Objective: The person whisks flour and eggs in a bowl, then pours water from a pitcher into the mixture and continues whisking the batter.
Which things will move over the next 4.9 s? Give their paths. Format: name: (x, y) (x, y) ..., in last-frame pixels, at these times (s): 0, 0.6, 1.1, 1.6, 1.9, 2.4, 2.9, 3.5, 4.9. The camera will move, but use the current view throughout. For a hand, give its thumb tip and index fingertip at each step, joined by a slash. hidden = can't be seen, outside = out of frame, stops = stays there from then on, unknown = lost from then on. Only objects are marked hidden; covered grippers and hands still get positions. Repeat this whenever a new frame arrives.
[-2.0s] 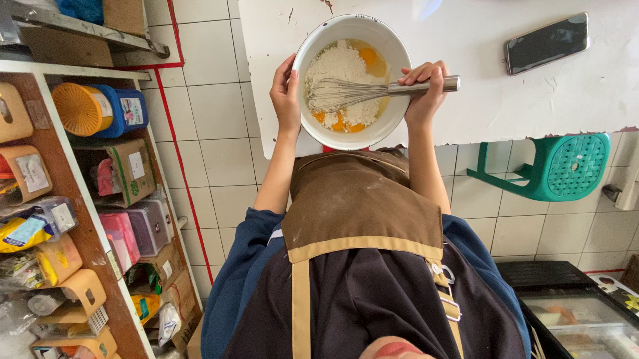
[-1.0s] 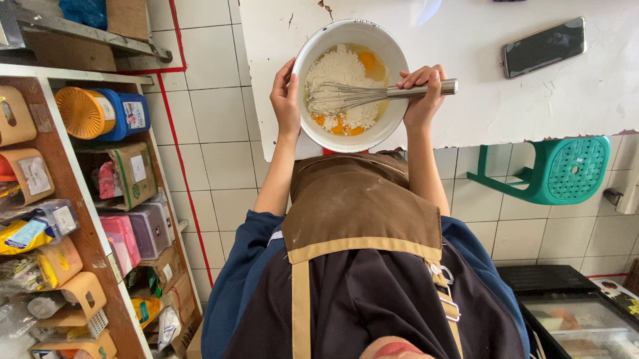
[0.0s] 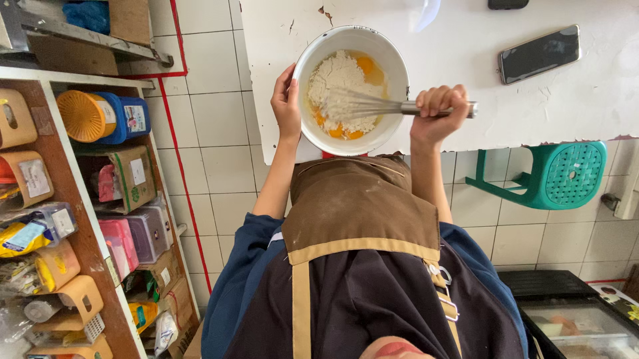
metal balloon whisk: (397, 107) (401, 100) (392, 92) (402, 86) (392, 104) (392, 92) (408, 86) (417, 79) (392, 97)
right hand: (452, 94)/(448, 109) (442, 73)/(442, 91) (435, 82)/(431, 98) (447, 69)/(445, 86) (431, 83)/(432, 99) (439, 82)/(435, 96) (454, 83)/(452, 99) (471, 79)/(464, 93) (436, 86)/(434, 101)

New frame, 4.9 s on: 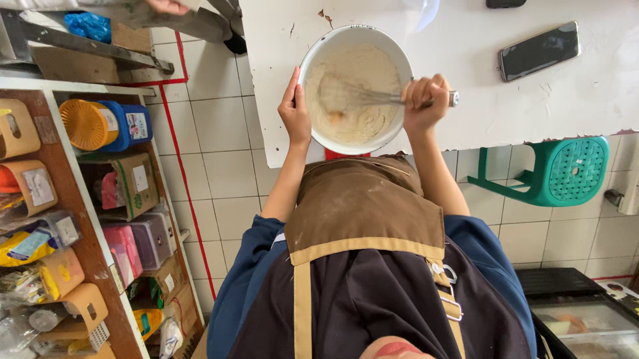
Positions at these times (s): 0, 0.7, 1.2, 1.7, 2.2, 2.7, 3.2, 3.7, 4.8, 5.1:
metal balloon whisk: (389, 98) (409, 99) (409, 97) (418, 91) (416, 87) (391, 86) stops
black smartphone with silver edge: (539, 51) (539, 51) (539, 51) (539, 51) (539, 51) (539, 51) (583, 50) (595, 55) hidden hidden
black smartphone in dark case: (505, 3) (505, 3) (505, 3) (505, 3) (505, 3) (505, 3) (505, 3) outside (590, 33) (590, 33)
right hand: (432, 86)/(431, 100) (454, 78)/(454, 94) (454, 78)/(454, 94) (468, 72)/(465, 87) (462, 70)/(460, 85) (445, 97)/(433, 59) (548, 20)/(557, 8) (486, 20)/outside (475, 62)/(489, 25) (462, 77)/(445, 64)

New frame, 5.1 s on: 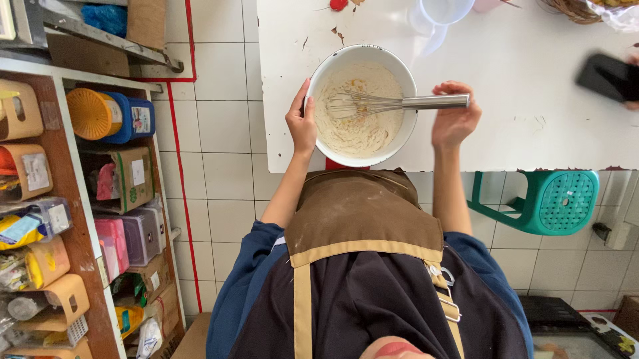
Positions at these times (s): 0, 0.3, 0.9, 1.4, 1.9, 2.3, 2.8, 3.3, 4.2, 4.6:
metal balloon whisk: (398, 103) (396, 113) (411, 120) (406, 123) (416, 108) (415, 112) (410, 120) (398, 128) (369, 134) (343, 130)
left hand: (312, 98)/(309, 81) (312, 98)/(310, 80) (312, 98)/(310, 81) (311, 98)/(309, 81) (314, 97)/(311, 80) (315, 97)/(313, 80) (314, 96)/(311, 78) (314, 96)/(309, 78) (346, 132)/(337, 107) (363, 143)/(358, 130)
right hand: (466, 100)/(451, 87) (449, 91)/(440, 110) (457, 105)/(458, 122) (444, 117)/(443, 136) (438, 90)/(444, 113) (449, 78)/(453, 98) (461, 108)/(454, 124) (434, 118)/(433, 134) (384, 152)/(381, 131) (458, 41)/(448, 40)

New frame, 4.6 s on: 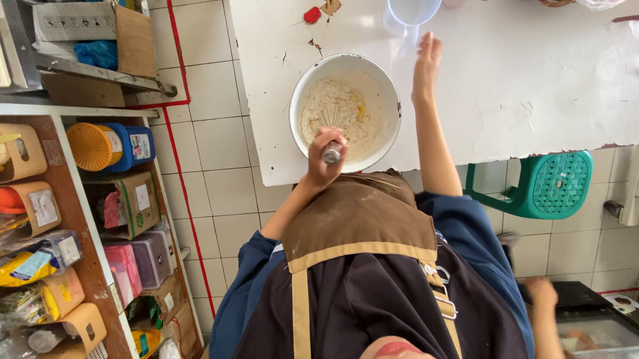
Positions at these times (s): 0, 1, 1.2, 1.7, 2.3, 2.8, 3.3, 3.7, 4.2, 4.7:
metal balloon whisk: (330, 135) (310, 139) stops
translucent plastic pitcher: (412, 9) (433, 57) (429, 77) (389, 114) (380, 118) (399, 113) (403, 110) (403, 108) (401, 108) (399, 104)
left hand: (349, 146)/(342, 134) (298, 151)/(300, 151) stops
right hand: (433, 36)/(424, 36) (480, 70)/(472, 92) (483, 81)/(477, 95) (436, 114)/(435, 131) (430, 114)/(422, 138) (455, 108)/(443, 134) (459, 105)/(450, 130) (460, 102)/(450, 126) (456, 101)/(447, 124) (454, 98)/(445, 121)

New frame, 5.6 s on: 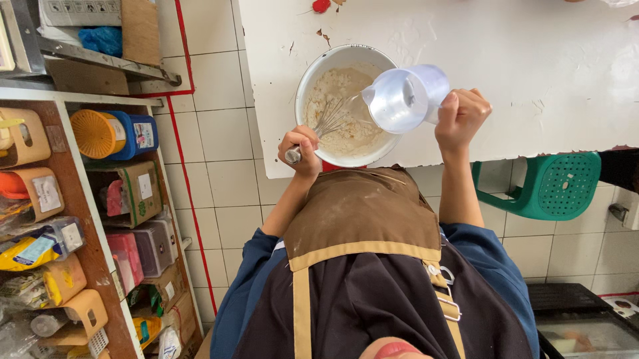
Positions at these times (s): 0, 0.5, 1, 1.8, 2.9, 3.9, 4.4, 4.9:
metal balloon whisk: (316, 133) (316, 133) (317, 132) (320, 129) (377, 119) (396, 113) (370, 137) (383, 99)
translucent plastic pitcher: (407, 99) (407, 93) (437, 24) (418, 20) stops
left hand: (305, 139)/(307, 143) (305, 137)/(306, 143) (306, 135)/(306, 142) (315, 132)/(311, 139) (305, 123)/(298, 102) stops
right hand: (455, 91)/(451, 119) (463, 84)/(454, 110) (490, 38)/(477, 48) (458, 39)/(453, 33) (397, 114)/(399, 126) (429, 101)/(429, 116) (384, 137)/(390, 147) (407, 85)/(409, 100)

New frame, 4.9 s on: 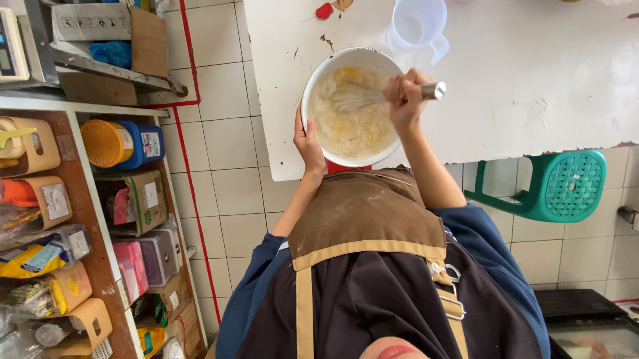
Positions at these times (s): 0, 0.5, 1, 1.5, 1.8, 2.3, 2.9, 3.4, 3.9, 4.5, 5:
metal balloon whisk: (384, 96) (405, 94) (392, 94) (401, 77) (399, 81) (400, 77) (397, 72) (402, 74) (402, 85) stops
right hand: (407, 81)/(410, 97) (438, 74)/(438, 90) (422, 63)/(425, 78) (429, 45)/(430, 63) (435, 44)/(432, 65) (419, 44)/(424, 60) (423, 39)/(424, 56) (418, 39)/(424, 54) (421, 52)/(423, 69) (430, 61)/(431, 76) (427, 56)/(429, 73)

